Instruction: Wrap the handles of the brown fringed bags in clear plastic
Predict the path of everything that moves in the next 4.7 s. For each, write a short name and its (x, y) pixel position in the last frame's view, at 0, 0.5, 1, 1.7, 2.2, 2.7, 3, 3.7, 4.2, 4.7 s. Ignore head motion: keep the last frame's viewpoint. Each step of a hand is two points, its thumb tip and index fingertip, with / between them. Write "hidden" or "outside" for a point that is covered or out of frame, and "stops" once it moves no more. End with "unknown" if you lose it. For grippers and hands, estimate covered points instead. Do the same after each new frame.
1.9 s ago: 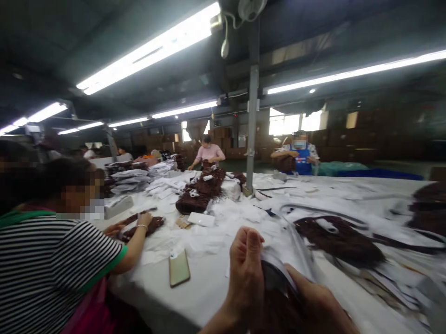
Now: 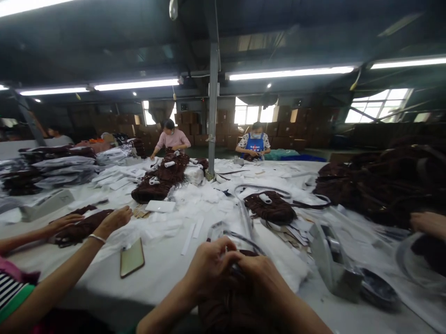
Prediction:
brown fringed bag with plastic-wrapped strap: (226, 304) (237, 309) (238, 294) (252, 287) (255, 290) (253, 292) (248, 298) (250, 295) (245, 286) (244, 288)
left hand: (240, 251)/(235, 254) (234, 253)/(228, 256) (227, 245)/(220, 249) (198, 222)/(203, 229) (186, 223)/(194, 233) (194, 220)/(198, 223) (214, 229)/(211, 234) (224, 220)/(220, 223) (199, 207)/(200, 211) unknown
right hand: (227, 273)/(227, 263) (226, 283)/(225, 277) (213, 281)/(218, 271) (210, 265)/(213, 256) (204, 274)/(213, 262) (206, 264)/(208, 257) (204, 272)/(210, 262) (215, 240)/(218, 233) (217, 233)/(218, 237) (225, 240)/(227, 237)

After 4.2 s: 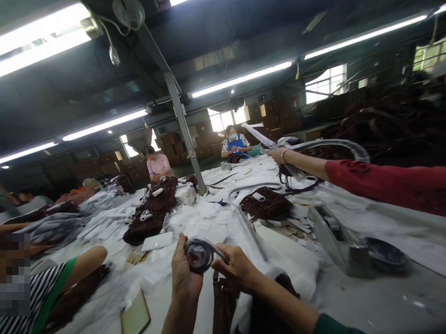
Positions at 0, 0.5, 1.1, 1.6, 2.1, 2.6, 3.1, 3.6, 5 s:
brown fringed bag with plastic-wrapped strap: (251, 311) (253, 312) (247, 281) (250, 260) (248, 272) (228, 274) (219, 275) (211, 276) (239, 313)
right hand: (207, 259)/(212, 262) (221, 262)/(222, 257) (212, 218)/(221, 210) (208, 202)/(215, 208) (218, 229)/(220, 227) (213, 226)/(214, 229) unknown

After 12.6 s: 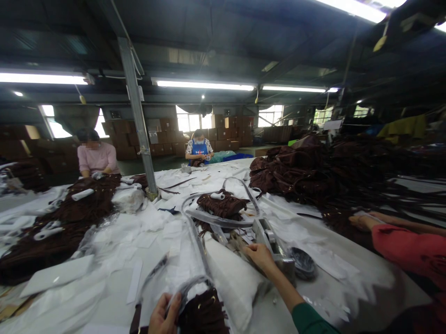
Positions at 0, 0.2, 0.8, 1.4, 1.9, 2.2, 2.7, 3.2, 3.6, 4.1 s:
brown fringed bag with plastic-wrapped strap: (199, 315) (196, 319) outside outside outside outside outside outside outside outside
tan paper strip: (240, 245) (241, 244) (193, 307) (182, 317) (180, 317) hidden hidden hidden hidden outside
left hand: (180, 294)/(179, 301) (181, 293)/(178, 304) (170, 289)/(168, 305) unknown
right hand: (244, 247)/(245, 252) (246, 246)/(245, 247) (201, 306)/(203, 324) (184, 316)/(184, 333) (180, 309)/(180, 326) (184, 305)/(183, 316) (192, 307)/(191, 312) (191, 316)/(188, 316) (190, 313)/(187, 318) (188, 318)/(185, 321)

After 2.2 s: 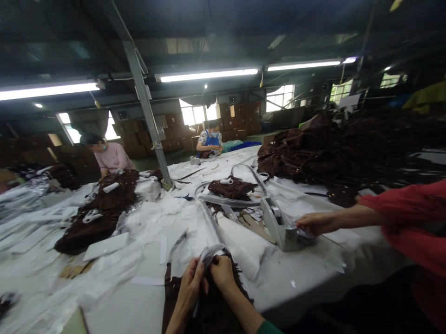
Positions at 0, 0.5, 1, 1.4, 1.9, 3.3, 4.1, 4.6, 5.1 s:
brown fringed bag with plastic-wrapped strap: (208, 303) (209, 304) (210, 301) (212, 304) (207, 310) (197, 319) (199, 316) (195, 309) (196, 305)
tan paper strip: hidden hidden hidden hidden (225, 301) (221, 291) (226, 288) (217, 278) (209, 271)
left hand: (204, 263)/(207, 264) (212, 265)/(212, 264) (209, 264)/(206, 258) (209, 266)/(202, 253) (207, 268)/(207, 262) (209, 271)/(198, 246) (212, 276)/(199, 248) (208, 268)/(199, 251) (199, 257)/(202, 260)
right hand: (206, 262)/(206, 268) (212, 262)/(212, 267) (212, 267)/(210, 268) (211, 265)/(209, 270) (210, 268)/(208, 272) (209, 271)/(210, 263) (208, 256)/(202, 260) (199, 254)/(198, 258) (205, 240)/(204, 236)

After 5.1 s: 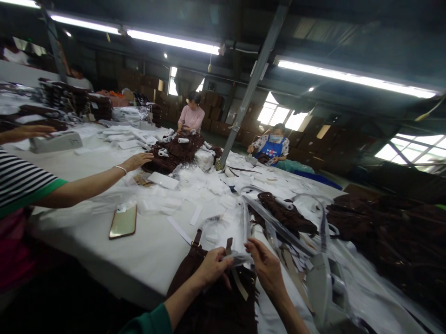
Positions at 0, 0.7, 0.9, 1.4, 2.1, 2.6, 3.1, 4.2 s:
brown fringed bag with plastic-wrapped strap: (213, 292) (216, 297) (216, 299) (214, 298) (212, 299) stops
tan paper strip: (236, 276) (232, 250) (236, 255) (235, 257) (227, 251) (228, 251) (229, 255) hidden
left hand: (235, 257)/(233, 260) (235, 262)/(232, 262) (239, 267)/(234, 267) (239, 271)/(240, 269) (234, 264)/(238, 264) (228, 251)/(226, 262) unknown
right hand: (250, 249)/(247, 243) (248, 273)/(244, 272) (247, 272)/(238, 270) (241, 263)/(235, 262) (237, 270)/(230, 257) (237, 275)/(231, 269) (232, 279)/(232, 271) (246, 262)/(238, 267)

